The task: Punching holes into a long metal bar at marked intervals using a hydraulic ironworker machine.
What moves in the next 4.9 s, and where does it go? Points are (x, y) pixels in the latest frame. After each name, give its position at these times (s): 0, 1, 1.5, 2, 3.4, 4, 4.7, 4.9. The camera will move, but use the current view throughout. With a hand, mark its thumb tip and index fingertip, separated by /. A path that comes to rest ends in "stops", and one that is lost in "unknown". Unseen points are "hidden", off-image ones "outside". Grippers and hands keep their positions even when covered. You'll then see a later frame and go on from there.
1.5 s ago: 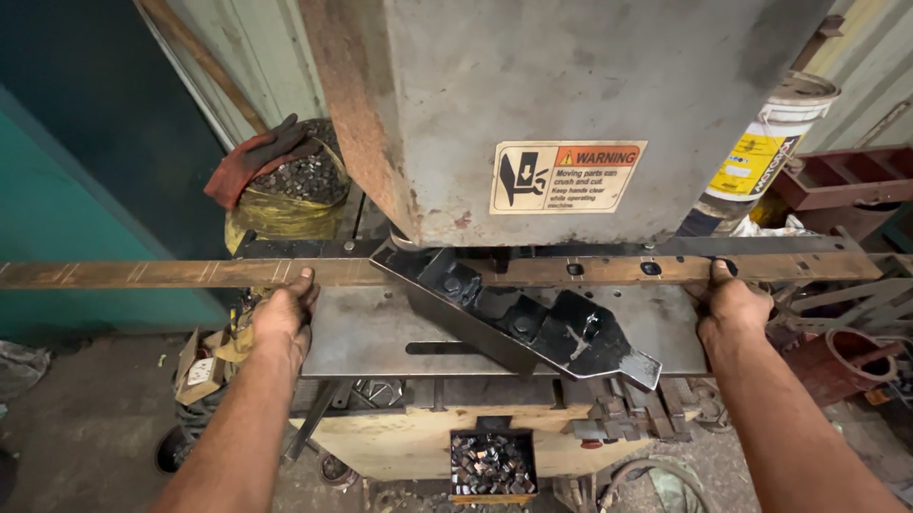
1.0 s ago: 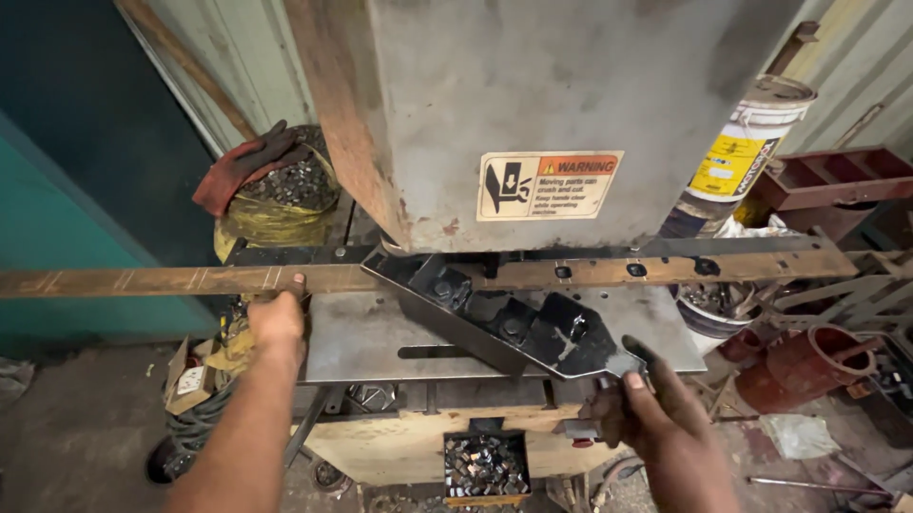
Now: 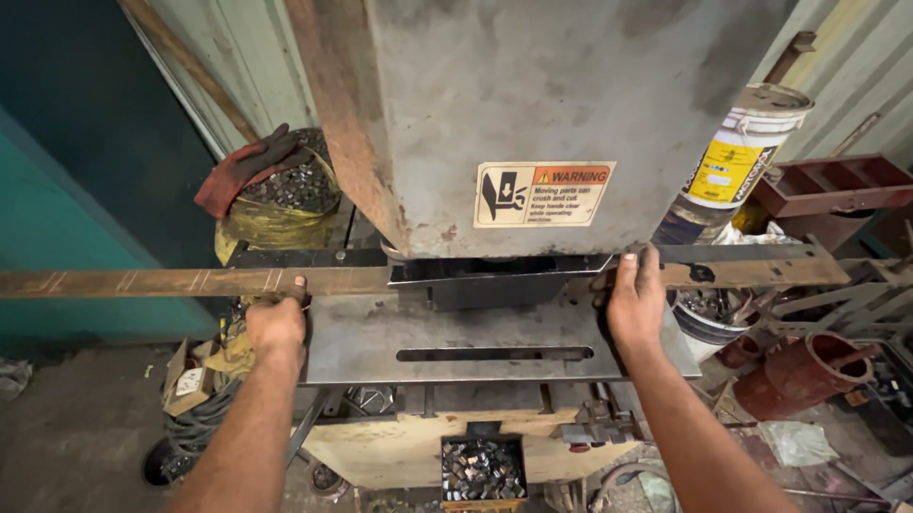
long rusty flat metal bar: (377, 281) (364, 278) (369, 281) (447, 275) (464, 275) stops
black hinged punch guard: (506, 282) (509, 306) (509, 316) (509, 316) (509, 316) (503, 298) (503, 283) (504, 283)
left hand: (303, 279)/(297, 293) (237, 278)/(253, 276) (252, 277)/(269, 280) (309, 278)/(308, 280) (298, 274)/(296, 277) (301, 273)/(295, 270) stops
right hand: (629, 254)/(627, 242) (659, 288)/(650, 294) (706, 283)/(722, 274) (703, 272)/(701, 268) (701, 270)/(703, 265) (622, 318)/(619, 299) (619, 262)/(636, 238) (618, 263)/(632, 237)

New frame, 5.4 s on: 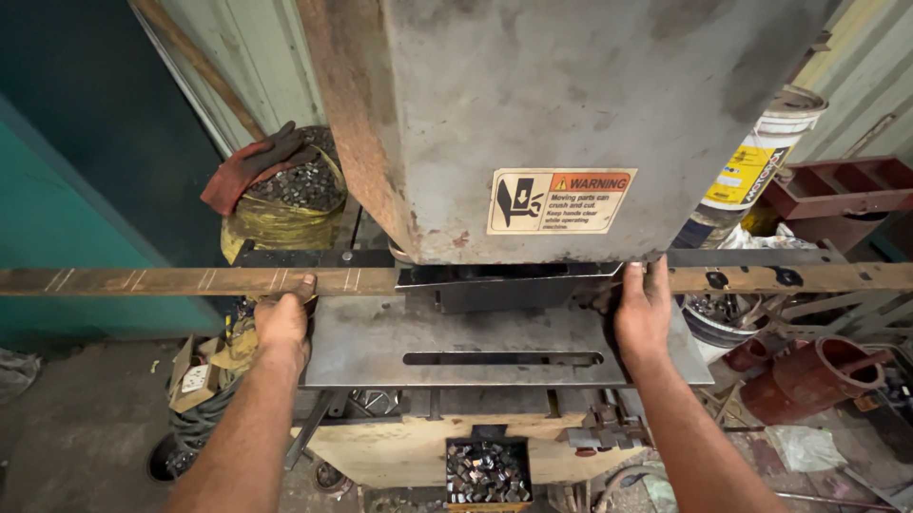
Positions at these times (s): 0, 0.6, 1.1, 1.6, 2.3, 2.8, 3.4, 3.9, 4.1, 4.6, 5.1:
long rusty flat metal bar: (474, 279) (477, 279) (486, 278) (540, 277) stops
black hinged punch guard: (511, 285) (518, 309) (521, 308) (521, 308) (521, 308) (521, 308) (521, 306) (514, 282) stops
left hand: (311, 277)/(306, 276) (294, 274)/(290, 278) (271, 280)/(272, 282) (294, 278)/(294, 282) (293, 275)/(304, 286) (289, 274)/(299, 282) (289, 272)/(295, 277) (293, 272)/(301, 281) (295, 271)/(295, 281) (298, 273)/(301, 279) (299, 276)/(304, 287)
right hand: (634, 264)/(651, 240) (709, 288)/(675, 317) (689, 284)/(699, 274) (716, 277)/(720, 273) (705, 276)/(714, 269) (699, 276)/(706, 269) (659, 332)/(652, 310) (644, 259)/(644, 247) (644, 256)/(633, 253) (645, 257)/(640, 242) (648, 262)/(653, 240)

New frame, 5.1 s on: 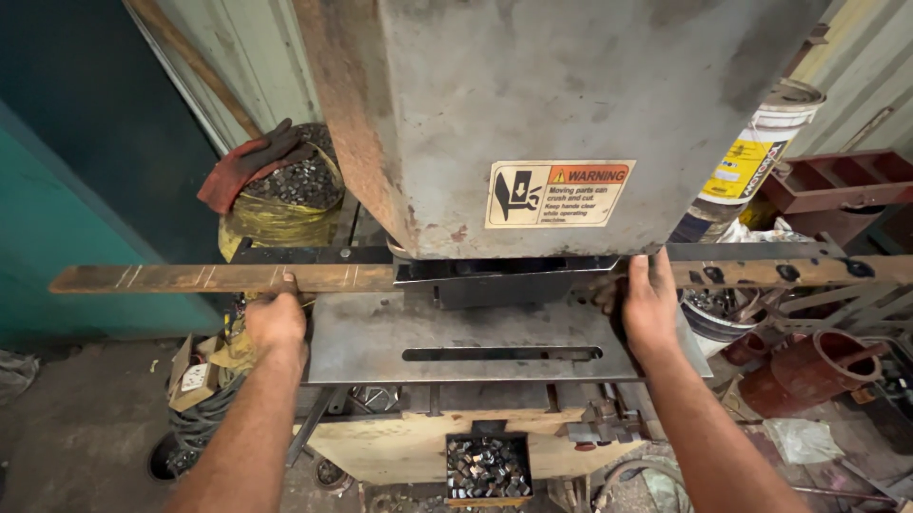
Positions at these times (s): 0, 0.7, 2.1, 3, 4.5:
long rusty flat metal bar: (539, 275) (544, 269) (615, 270) stops
black hinged punch guard: (508, 279) (518, 297) (515, 298) (515, 298) (504, 273)
left hand: (291, 273)/(296, 284) (269, 276)/(275, 295) (296, 269)/(295, 270) (293, 267)/(294, 272) (300, 268)/(285, 291)
right hand: (641, 254)/(646, 232) (686, 263)/(728, 274) (691, 270)/(696, 261) (685, 266)/(690, 262) (632, 245)/(625, 232)

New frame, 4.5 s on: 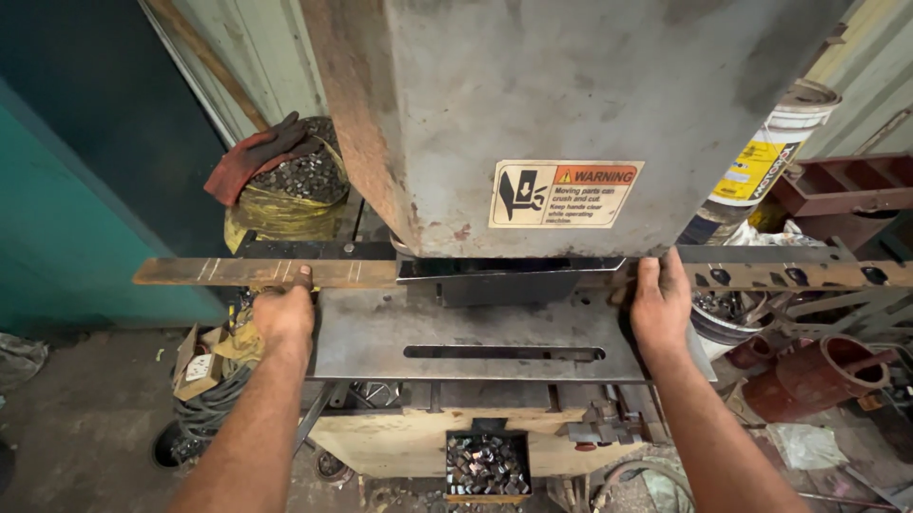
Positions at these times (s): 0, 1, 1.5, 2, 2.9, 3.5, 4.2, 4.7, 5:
long rusty flat metal bar: (622, 275) (625, 275) (647, 276) (695, 292) stops
black hinged punch guard: (514, 278) (521, 297) (529, 305) (529, 305) (529, 305) (529, 305) (512, 297) stops
left hand: (308, 269)/(293, 291) (306, 270)/(289, 284) (288, 274)/(283, 275) (296, 273)/(296, 273) (311, 273)/(307, 276) (309, 278)/(303, 274) (311, 281)/(306, 291) stops
right hand: (647, 254)/(640, 240) (703, 266)/(680, 271) (715, 280)/(718, 278) (726, 287)/(726, 278) (717, 284)/(725, 274) (705, 285)/(710, 280) (633, 267)/(632, 257) stops

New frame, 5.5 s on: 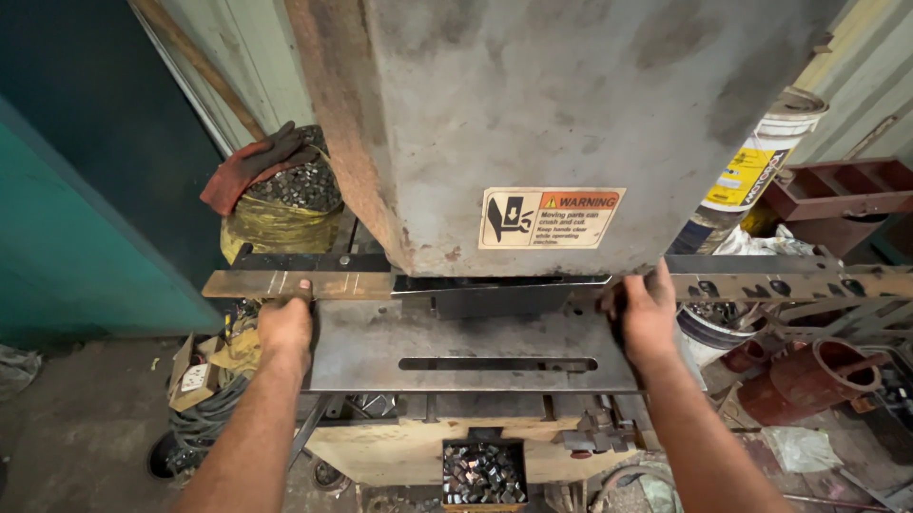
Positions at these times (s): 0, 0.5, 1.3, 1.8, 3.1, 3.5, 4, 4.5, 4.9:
long rusty flat metal bar: (685, 286) (678, 285) (698, 285) (720, 286) (742, 290) stops
black hinged punch guard: (505, 294) (506, 329) (505, 326) (505, 326) (505, 326) (505, 326) (508, 320) (508, 284) (511, 286)
left hand: (307, 282)/(302, 290) (309, 279)/(302, 290) (328, 285)/(302, 294) (345, 287)/(237, 291) (358, 292)/(282, 290) (363, 293)/(280, 291) stops
right hand: (628, 263)/(627, 248) (677, 350)/(655, 360) (692, 297)/(700, 290) (677, 288)/(685, 282) (681, 288)/(685, 282) (684, 289)/(689, 290) (619, 370)/(615, 356) (630, 267)/(632, 258) (638, 271)/(640, 253)

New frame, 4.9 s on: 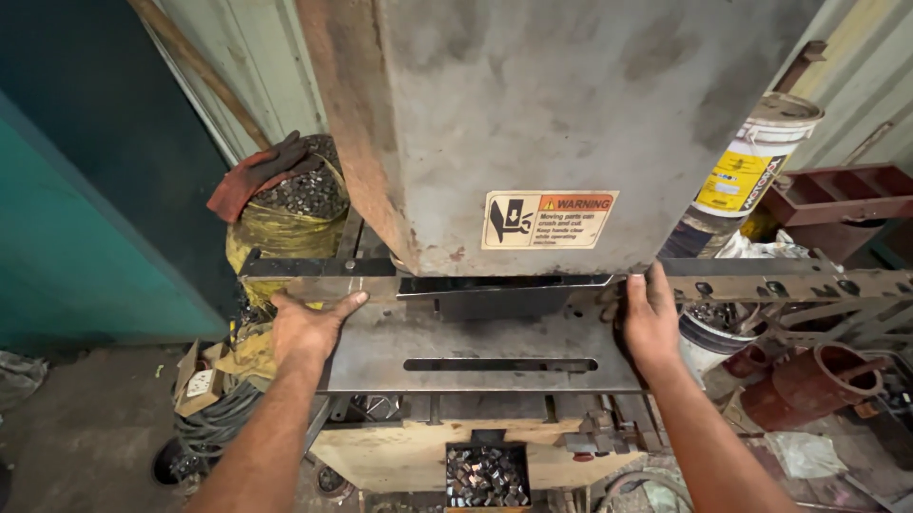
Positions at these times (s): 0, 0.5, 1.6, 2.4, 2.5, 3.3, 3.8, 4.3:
long rusty flat metal bar: (742, 288) (739, 287) (737, 286) (770, 289) (774, 288) (790, 285) stops
black hinged punch guard: (508, 295) (506, 294) (503, 315) (505, 333) stops
left hand: (363, 301)/(280, 302) (363, 300)/(281, 299) (364, 295)/(279, 294) (378, 307)/(348, 290) (379, 307)/(357, 288) (375, 302)/(357, 286) (369, 300)/(356, 290) (373, 301)/(358, 281)
right hand: (633, 276)/(635, 259) (632, 275)/(642, 256) (649, 336)/(639, 331) (718, 294)/(722, 288) (706, 287)/(706, 285) (685, 285)/(694, 278) (684, 286)/(693, 279) (689, 293)/(698, 282)

